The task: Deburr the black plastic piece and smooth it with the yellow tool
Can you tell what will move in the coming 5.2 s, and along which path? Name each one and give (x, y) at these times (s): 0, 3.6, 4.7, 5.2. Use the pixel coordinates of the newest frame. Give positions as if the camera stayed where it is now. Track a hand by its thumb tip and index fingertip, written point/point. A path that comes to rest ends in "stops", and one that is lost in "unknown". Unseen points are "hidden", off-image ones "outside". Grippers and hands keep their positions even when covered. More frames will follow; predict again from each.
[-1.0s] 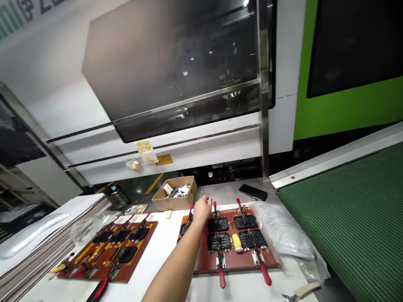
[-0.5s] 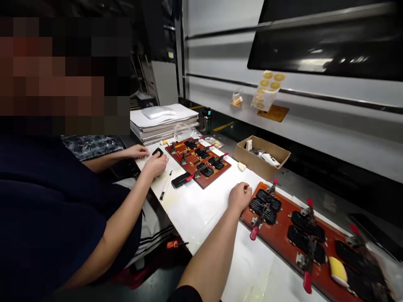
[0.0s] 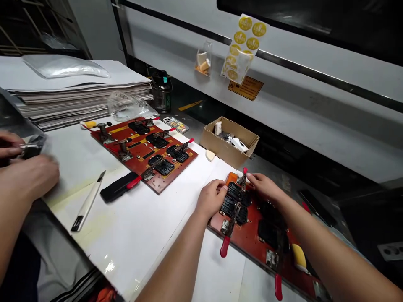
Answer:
black plastic piece: (238, 194) outside hidden outside
red-handled toggle clamp: (244, 179) (257, 180) stops
left hand: (226, 188)/(228, 186) outside unknown

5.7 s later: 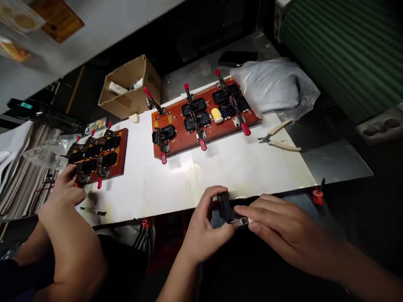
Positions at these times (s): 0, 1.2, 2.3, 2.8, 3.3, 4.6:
black plastic piece: (224, 207) (232, 208) (235, 209) (243, 206) (234, 205) (233, 206)
cream-handled deburring knife: (246, 221) (249, 221) (272, 219) (272, 207) (251, 218) (265, 166)
left hand: (236, 222)/(227, 193) (243, 224)/(237, 195) (233, 212)/(228, 187) (247, 220)/(244, 190) (239, 221)/(237, 190) (244, 223)/(237, 191)
right hand: (253, 225)/(235, 211) (253, 225)/(242, 219) (252, 233)/(248, 213) (254, 212)/(250, 203) (258, 222)/(243, 213) (260, 244)/(232, 231)

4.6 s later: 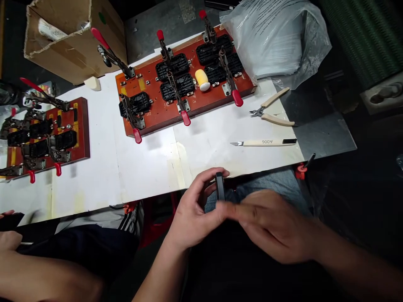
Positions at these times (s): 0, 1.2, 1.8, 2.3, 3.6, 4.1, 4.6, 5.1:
black plastic piece: (220, 188) (201, 158) (199, 158) (199, 158) (205, 159) (202, 158) (206, 157) (207, 158)
yellow smoothing tool: (202, 80) (191, 67) (211, 149) (206, 142) (220, 165) (212, 161) (210, 145) (219, 150)
left hand: (232, 204)/(225, 171) (212, 176)/(193, 143) (211, 171)/(193, 143) (212, 171)/(193, 143) (215, 172)/(200, 147) stops
right hand: (248, 225)/(219, 217) (195, 79)/(190, 63) (210, 156)/(202, 147) (203, 148)/(200, 140) (214, 162)/(209, 160) (217, 163)/(211, 163) (214, 151)/(208, 150) (217, 152)/(211, 150)

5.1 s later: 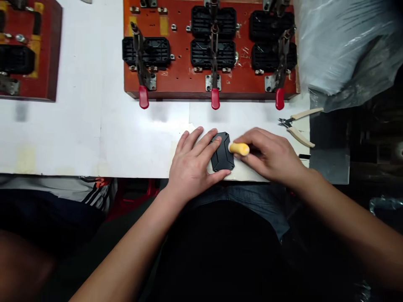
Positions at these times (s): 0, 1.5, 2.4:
yellow smoothing tool: (239, 149) (234, 132) outside
left hand: (226, 170)/(222, 138) (227, 171)/(221, 139) (218, 170)/(216, 138)
right hand: (239, 151)/(234, 146) (229, 138)/(235, 130) (254, 15)/(259, 7)

